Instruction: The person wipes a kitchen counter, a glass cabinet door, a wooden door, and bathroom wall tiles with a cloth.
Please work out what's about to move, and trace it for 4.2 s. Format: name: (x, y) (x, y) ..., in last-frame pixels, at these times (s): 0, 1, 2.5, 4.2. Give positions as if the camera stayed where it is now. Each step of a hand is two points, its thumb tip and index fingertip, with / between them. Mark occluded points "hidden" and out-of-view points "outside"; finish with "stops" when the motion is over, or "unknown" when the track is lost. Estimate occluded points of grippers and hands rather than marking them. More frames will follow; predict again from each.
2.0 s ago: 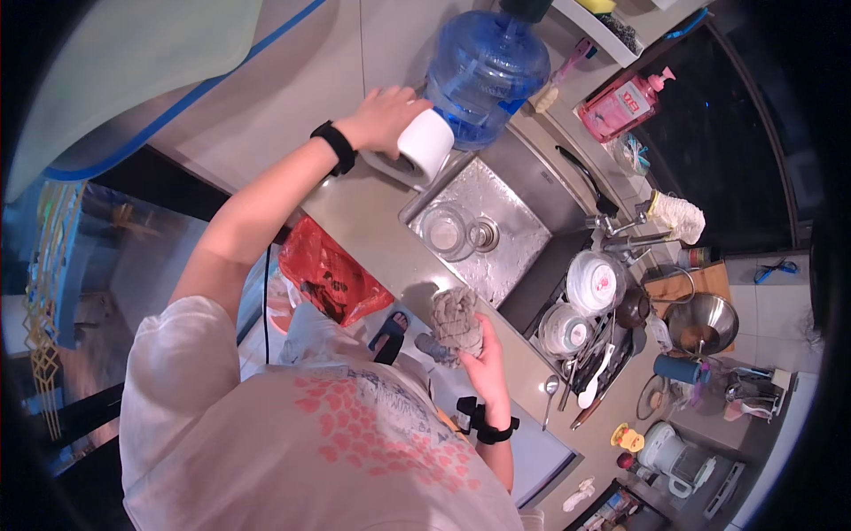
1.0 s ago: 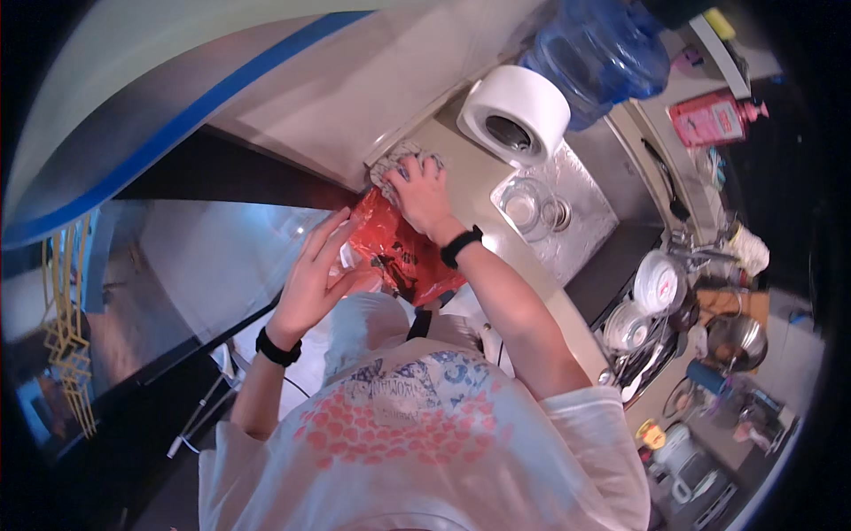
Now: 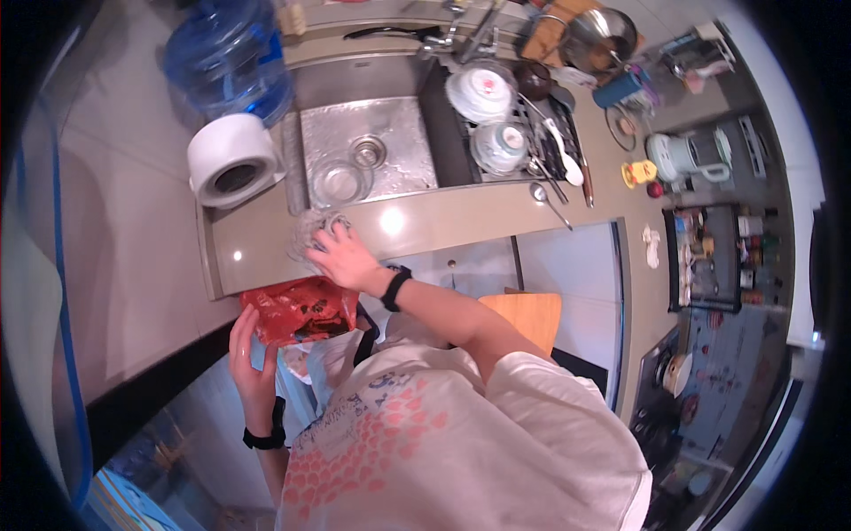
grey cleaning cloth: (315, 234) (436, 148) (404, 97) (391, 125)
left hand: (273, 338)/(256, 308) (404, 147)/(387, 138) (416, 89)/(400, 85) (374, 119)/(380, 118)
right hand: (329, 258)/(317, 243) (469, 112)/(451, 119) (502, 56)/(492, 45) (406, 116)/(394, 107)

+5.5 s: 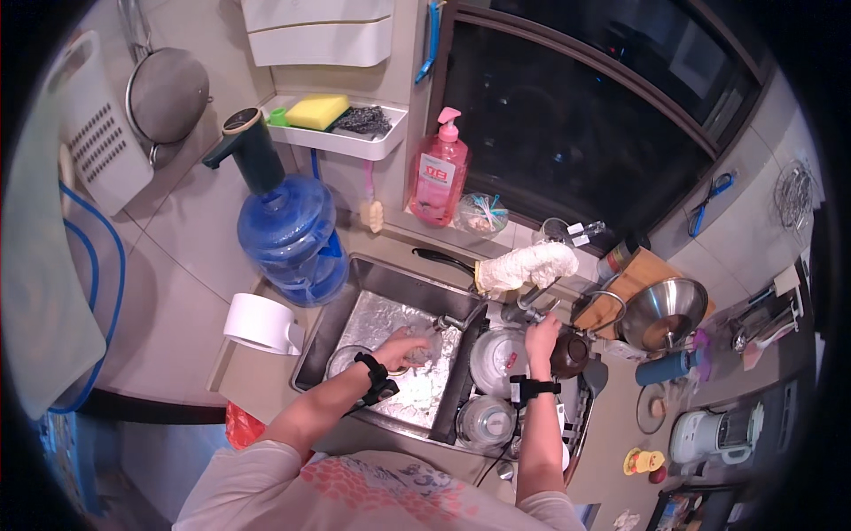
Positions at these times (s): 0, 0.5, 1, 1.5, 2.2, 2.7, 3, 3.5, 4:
grey cleaning cloth: (420, 345) (421, 351) (422, 370) (437, 363) (422, 352) (423, 363) (424, 364) (421, 363) (328, 424)
left hand: (425, 341)/(418, 328) (429, 348)/(428, 341) (418, 356)/(431, 358) (450, 379)/(441, 378) (425, 349)/(434, 355) (441, 374)/(441, 375) (442, 373)/(434, 372) (431, 366)/(412, 352) (318, 431)/(311, 420)
right hand: (530, 321)/(538, 311) (540, 323)/(552, 293) (439, 351)/(435, 337) (422, 349)/(429, 350) (432, 334)/(420, 310) (402, 335)/(395, 326) (398, 340)/(398, 341) (402, 350)/(407, 346) (338, 416)/(310, 402)

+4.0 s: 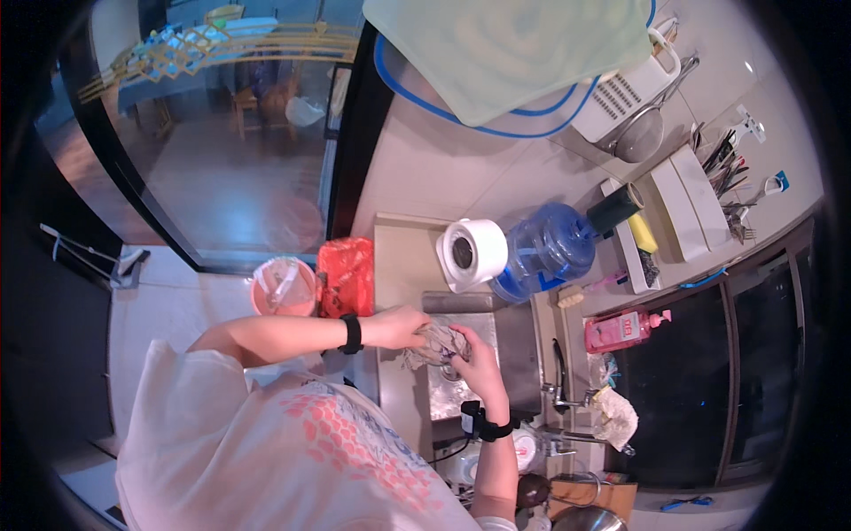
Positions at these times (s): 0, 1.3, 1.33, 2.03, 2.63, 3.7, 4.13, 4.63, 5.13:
grey cleaning cloth: (436, 345) (321, 216) (323, 215) (323, 205) (444, 172) (559, 160) (385, 142) (495, 147) (466, 170)
left hand: (423, 339)/(422, 328) (310, 227)/(324, 206) (311, 226)/(324, 204) (312, 214)/(327, 194) (325, 184)/(341, 162) (326, 140)/(337, 95) (327, 137)/(338, 92) (318, 139)/(333, 94) (327, 132)/(339, 92)
right hand: (453, 352)/(454, 323) (317, 238)/(333, 217) (319, 240)/(331, 220) (327, 226)/(336, 218) (416, 168)/(433, 164) (517, 153)/(535, 153) (380, 153)/(388, 146) (457, 137)/(481, 132) (439, 169)/(451, 169)

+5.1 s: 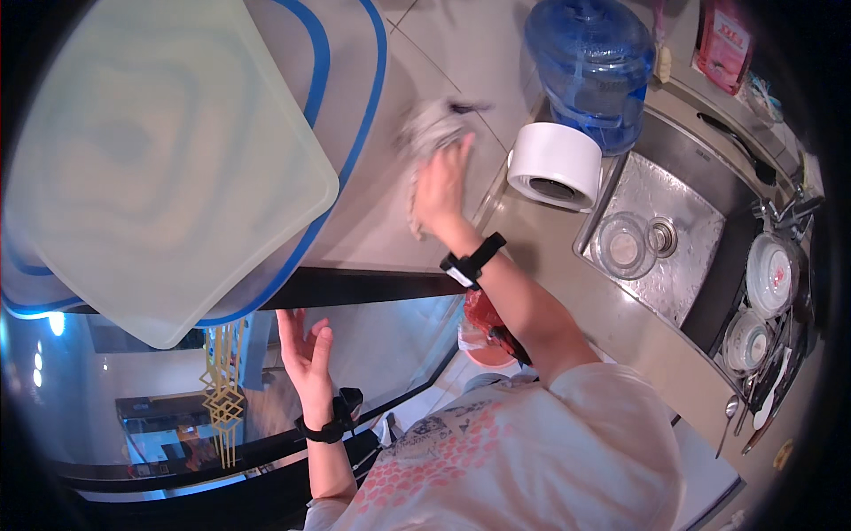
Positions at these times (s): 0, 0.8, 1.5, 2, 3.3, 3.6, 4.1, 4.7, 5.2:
grey cleaning cloth: (436, 130) (494, 175) (484, 225) (472, 245) (512, 212) (515, 265) (510, 224) (585, 309) (641, 230)
white round appliance: (555, 166) (555, 166) (555, 166) (555, 166) (555, 166) (555, 166) (555, 166) (561, 166) (547, 202)
left hand: (326, 327)/(284, 295) (335, 327)/(284, 293) (337, 329)/(285, 297) (343, 325)/(289, 296) (351, 319)/(295, 286) (348, 318)/(293, 288) (388, 349)/(322, 329) (543, 192)/(526, 105) (519, 217)/(529, 156)
right hand: (423, 169)/(429, 149) (477, 191)/(483, 183) (483, 237)/(489, 221) (480, 259)/(482, 246) (511, 233)/(513, 213) (529, 282)/(518, 268) (502, 255)/(498, 233) (584, 326)/(586, 308) (638, 241)/(654, 220)

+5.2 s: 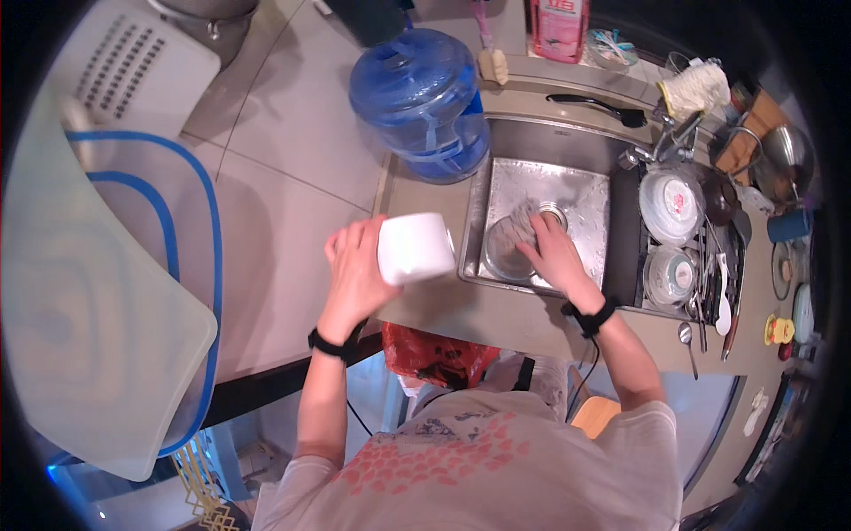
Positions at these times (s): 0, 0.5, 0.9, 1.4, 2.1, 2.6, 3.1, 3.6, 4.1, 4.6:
grey cleaning cloth: (519, 232) (414, 200) (417, 246) (398, 291) (419, 218) (402, 282) (431, 303) (611, 307) (552, 310) (573, 310)
white round appliance: (415, 248) (382, 372) (379, 387) (383, 401) (389, 408) (387, 410) (369, 373) (407, 287) (410, 279) (408, 280)
left hand: (394, 272)/(383, 215) (376, 398)/(342, 352) (372, 413)/(339, 365) (373, 428)/(342, 381) (379, 438)/(345, 392) (381, 438)/(344, 395) (364, 402)/(321, 354) (395, 309)/(367, 257) (399, 292)/(375, 240) (397, 295)/(366, 239)
right hand: (519, 244)/(529, 217) (404, 222)/(402, 209) (426, 255)/(417, 243) (408, 289)/(399, 280) (416, 228)/(411, 218) (412, 275)/(406, 269) (445, 315)/(429, 304) (599, 323)/(611, 308) (555, 329)/(557, 306) (561, 324)/(571, 304)

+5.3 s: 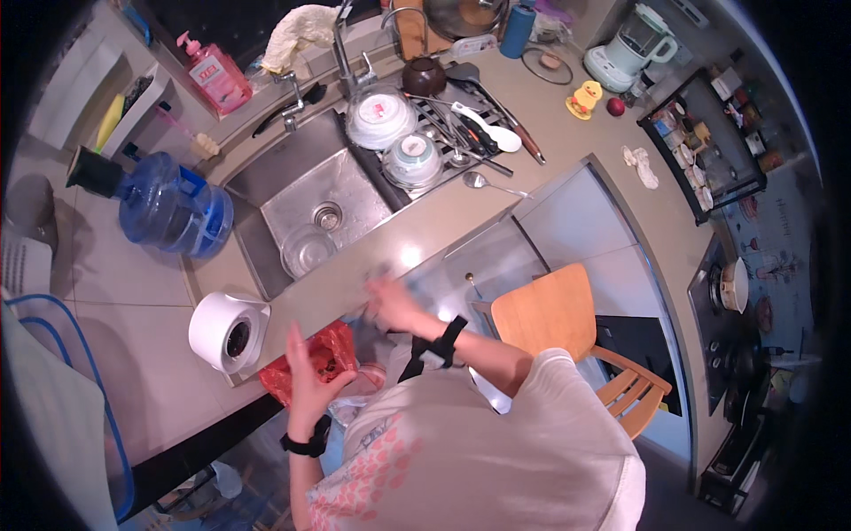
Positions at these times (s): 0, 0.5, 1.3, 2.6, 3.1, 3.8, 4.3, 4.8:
grey cleaning cloth: (366, 292) (363, 359) (367, 278) hidden hidden (357, 265) (365, 259) (360, 265)
silver metal spoon: (492, 185) (492, 185) (448, 114) hidden hidden hidden hidden hidden
blue-handled utensil with round head: (475, 288) (475, 288) (475, 288) (475, 288) (463, 287) (506, 263) (455, 130) (453, 145)
left hand: (353, 370)/(293, 320) (371, 361)/(338, 329) (382, 291)/(349, 248) (353, 297)/(326, 237) (356, 293)/(332, 237) (374, 292)/(362, 234) (389, 285)/(371, 232) (385, 290)/(365, 236)
right hand: (372, 301)/(370, 282) (490, 222)/(491, 211) (461, 129)/(463, 130) (457, 293)/(461, 293) (454, 290)/(461, 289) (496, 275)/(498, 264) (464, 143)/(455, 129) (539, 129)/(541, 113)

